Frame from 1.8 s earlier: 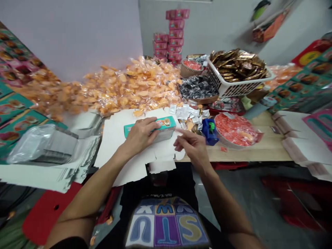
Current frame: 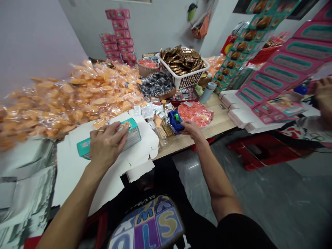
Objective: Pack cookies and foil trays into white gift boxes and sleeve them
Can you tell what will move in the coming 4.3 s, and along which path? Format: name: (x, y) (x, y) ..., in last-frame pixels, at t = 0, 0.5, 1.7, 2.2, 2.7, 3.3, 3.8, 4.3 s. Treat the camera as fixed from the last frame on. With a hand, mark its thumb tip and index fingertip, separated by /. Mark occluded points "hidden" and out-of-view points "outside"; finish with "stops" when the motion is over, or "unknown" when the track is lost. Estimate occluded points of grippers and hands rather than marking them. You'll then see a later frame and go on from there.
teal printed gift box: (109, 139) (111, 140) (119, 138) (114, 132) hidden hidden hidden hidden
teal gift box with white inside: hidden hidden hidden (46, 219) (46, 219) (107, 158) (107, 158) (101, 161)
small red sachet: (188, 134) (188, 134) (188, 134) (188, 134) (188, 134) (188, 134) (192, 127) (195, 121)
left hand: (124, 133)/(127, 128) (111, 142)/(108, 127) (105, 142)/(103, 140) (99, 143)/(103, 133) unknown
right hand: (177, 124)/(181, 125) (179, 132)/(184, 134) (99, 147)/(112, 125) unknown

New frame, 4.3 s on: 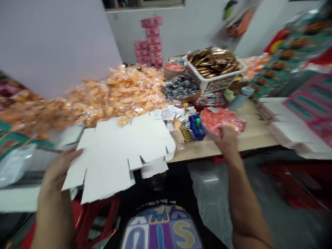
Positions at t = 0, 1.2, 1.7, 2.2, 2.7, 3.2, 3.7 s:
teal gift box with white inside: (119, 154) (123, 147) (109, 155) (111, 153) (106, 149) (115, 140) (120, 141)
left hand: (91, 150)/(88, 145) (96, 150)/(95, 146) unknown

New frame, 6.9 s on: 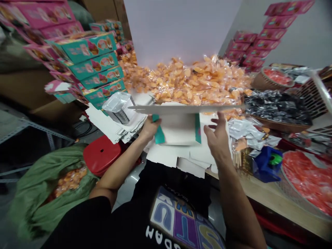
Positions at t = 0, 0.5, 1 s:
teal gift box with white inside: (177, 126) (192, 118) (188, 123)
left hand: (163, 119)/(159, 117) (169, 132)/(167, 128) (168, 129)/(166, 126)
right hand: (201, 127)/(209, 111) (213, 128)/(218, 111) (213, 136)/(220, 116)

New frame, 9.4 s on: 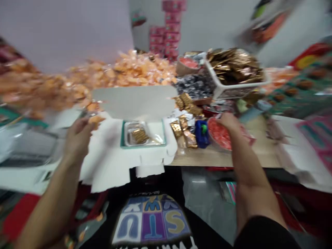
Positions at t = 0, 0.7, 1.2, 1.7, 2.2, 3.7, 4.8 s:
wrapped orange cookie: (95, 120) (129, 125) (131, 122) (117, 120) (142, 123) (133, 132) (133, 132)
clear packet with dark contents: (218, 116) (149, 128) (150, 129) (131, 141) stops
wrapped orange cookie: hidden hidden hidden hidden hidden (89, 96) (27, 104)
left hand: (97, 123)/(94, 123) (125, 127)/(127, 118) (136, 142)/(135, 129) (116, 126)/(111, 117) (139, 124)/(136, 120) (100, 91)/(96, 90) (56, 117)/(43, 109)
right hand: (215, 122)/(217, 122) (146, 126)/(145, 118) (154, 125)/(148, 123) (145, 125)/(139, 121) (145, 124)/(146, 110) (176, 96)/(174, 97) (194, 86)/(198, 89)

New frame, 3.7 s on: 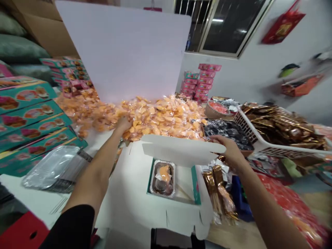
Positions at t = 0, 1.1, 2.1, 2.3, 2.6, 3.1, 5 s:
teal gift box with white inside: (175, 174) (175, 174) (175, 174) (175, 174) (175, 174) (172, 173) (175, 191)
wrapped orange cookie: (126, 122) (97, 139) (168, 164) (178, 167) (180, 174) (180, 174) hidden
wrapped orange cookie: hidden (238, 142) (180, 180) (180, 181) (180, 181) (180, 181) hidden
left hand: (137, 120)/(133, 119) (112, 155)/(106, 146) (158, 166)/(161, 168) (173, 166)/(175, 168) (154, 150)/(149, 142) (148, 166)/(153, 161) (155, 205)/(157, 165)
right hand: (211, 141)/(207, 141) (243, 144)/(243, 145) (188, 188)/(181, 187) (199, 181)/(190, 176) (207, 167)/(209, 155) (195, 165)/(191, 157) (192, 205)/(183, 175)

